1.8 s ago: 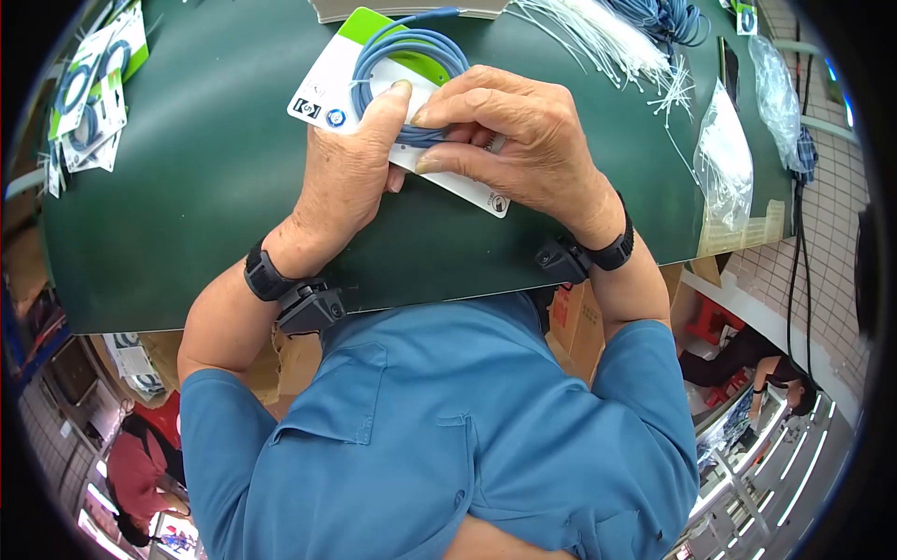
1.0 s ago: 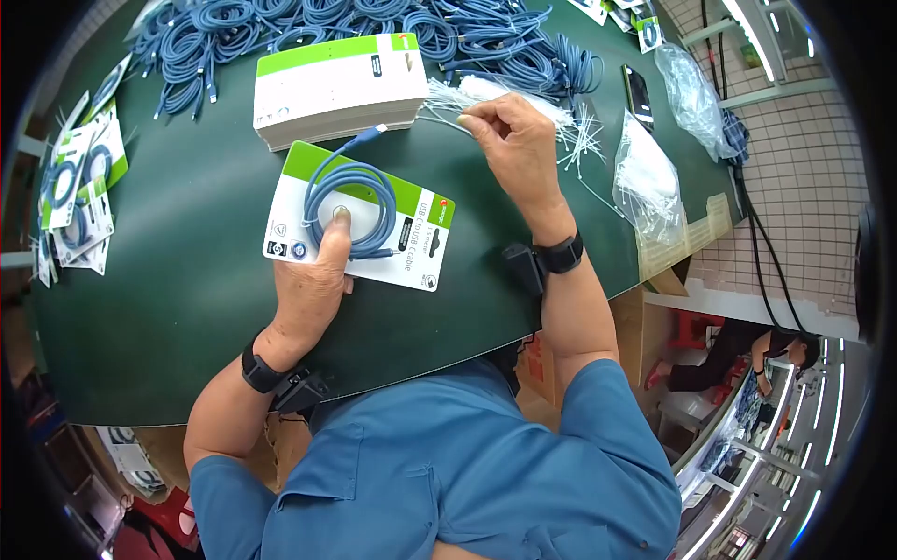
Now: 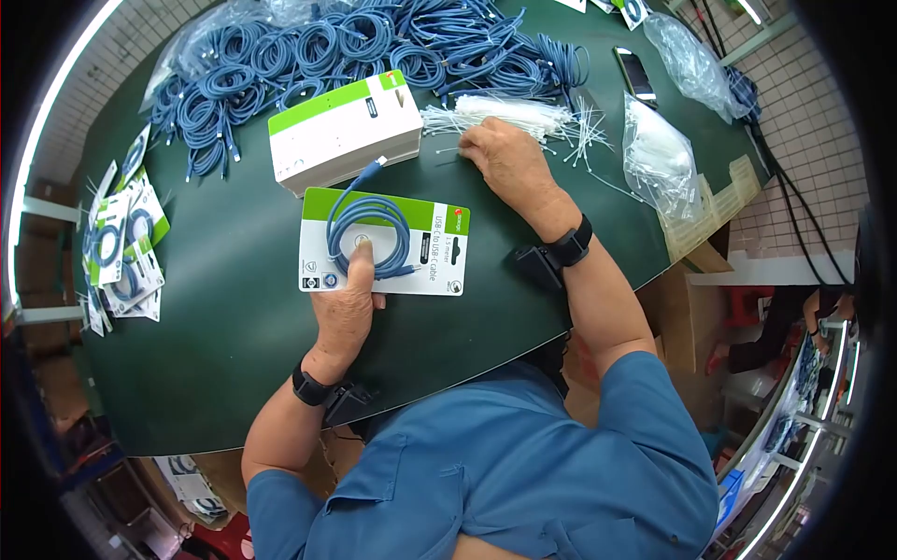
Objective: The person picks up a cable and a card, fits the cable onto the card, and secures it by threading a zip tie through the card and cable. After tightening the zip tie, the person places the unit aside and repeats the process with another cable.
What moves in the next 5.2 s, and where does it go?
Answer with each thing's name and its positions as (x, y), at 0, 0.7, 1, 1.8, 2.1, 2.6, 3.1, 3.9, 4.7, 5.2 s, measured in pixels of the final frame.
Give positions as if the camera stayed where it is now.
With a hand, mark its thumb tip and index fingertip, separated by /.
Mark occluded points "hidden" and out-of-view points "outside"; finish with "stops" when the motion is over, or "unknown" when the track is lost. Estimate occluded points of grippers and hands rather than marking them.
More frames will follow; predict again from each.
green and white card with coiled blue cable: (384, 244) (430, 309) (428, 315) (459, 355) (458, 358) (459, 362) (458, 362) (447, 349) (401, 147) (409, 148)
white zip tie: (451, 150) (468, 170) (449, 176) (462, 249) (450, 273) (440, 277) (439, 276) (434, 275) (412, 223) (418, 237)
left hand: (368, 239)/(359, 225) (414, 310)/(416, 283) (419, 313)/(419, 284) (432, 351)/(450, 325) (437, 353)/(451, 328) (436, 354)/(450, 330) (435, 353)/(451, 331) (436, 341)/(437, 315) (381, 157)/(353, 135) (392, 159)/(372, 143)
right hand: (469, 150)/(469, 144) (463, 145)/(461, 157) (443, 168)/(446, 180) (449, 263)/(443, 245) (442, 286)/(435, 270) (433, 292)/(428, 279) (430, 293)/(426, 282) (442, 256)/(432, 238) (435, 215)/(415, 210) (422, 214)/(420, 208)

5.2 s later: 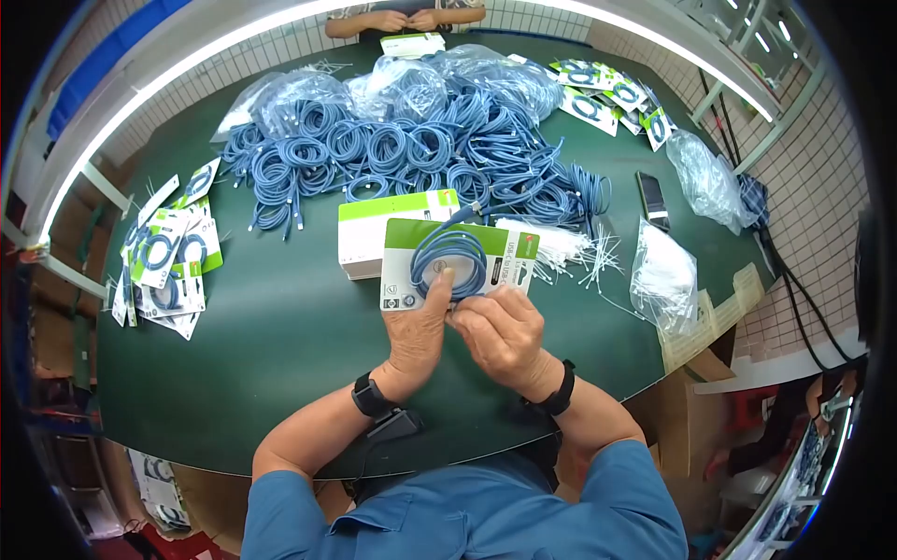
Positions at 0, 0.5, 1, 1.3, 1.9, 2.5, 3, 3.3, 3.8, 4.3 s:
green and white card with coiled blue cable: (457, 265) (455, 262) (458, 271) (462, 271) (463, 265) (460, 262) (463, 261) (463, 261) (476, 274) (473, 269)
white zip tie: (453, 336) (456, 346) (463, 329) (460, 331) (462, 346) (460, 348) (460, 350) (462, 352) (488, 289) (481, 280)
left hand: (443, 271)/(429, 254) (442, 270)/(426, 251) (449, 281)/(433, 254) (450, 283)/(442, 263) (456, 279)/(444, 257) (449, 279)/(436, 247) (453, 277)/(437, 246) (452, 273)/(438, 247) (467, 287)/(461, 266) (465, 285)/(461, 270)
right hand: (459, 319)/(460, 315) (458, 331)/(452, 331) (464, 310)/(460, 304) (467, 310)/(462, 304) (462, 325)/(463, 320) (459, 329)/(461, 325) (455, 341)/(459, 335) (456, 342)/(460, 335) (480, 295)/(494, 289) (485, 293)/(476, 285)

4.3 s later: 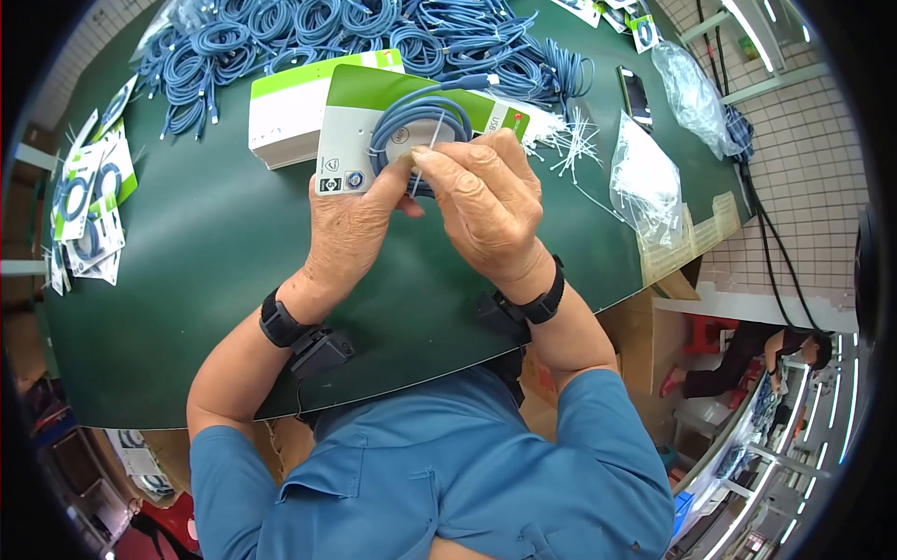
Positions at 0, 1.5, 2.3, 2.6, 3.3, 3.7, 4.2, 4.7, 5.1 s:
green and white card with coiled blue cable: (419, 136) (415, 128) (421, 131) (367, 110) (536, 292) (588, 354) (563, 394) (526, 381) (567, 370)
white zip tie: (430, 147) (420, 192) (411, 188) hidden hidden hidden hidden hidden hidden
left hand: (408, 156)/(403, 138) (405, 158)/(402, 134) (407, 162)/(409, 151) (347, 162)/(360, 148) (499, 254)/(502, 250) (589, 348)/(593, 345) (571, 379)/(566, 375) (551, 368)/(543, 359) (575, 371)/(570, 354)
right hand: (436, 168)/(422, 152) (431, 182)/(437, 177) (431, 187)/(422, 180) (428, 203)/(441, 195) (603, 315)/(599, 308) (637, 391)/(619, 386) (608, 390)/(606, 386) (591, 402)/(590, 396) (621, 383)/(618, 379)

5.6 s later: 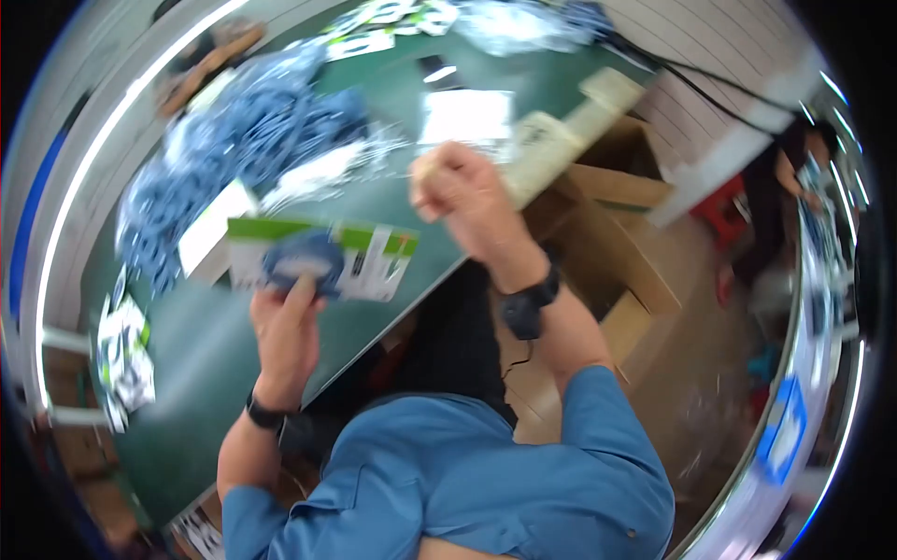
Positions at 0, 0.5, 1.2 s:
green and white card with coiled blue cable: (320, 259) (232, 267) (234, 303)
left hand: (307, 277)/(300, 258) (223, 292)/(225, 275) (217, 300)/(208, 279)
right hand: (421, 176)/(414, 175) (251, 246)/(244, 224) (239, 265)/(227, 242)

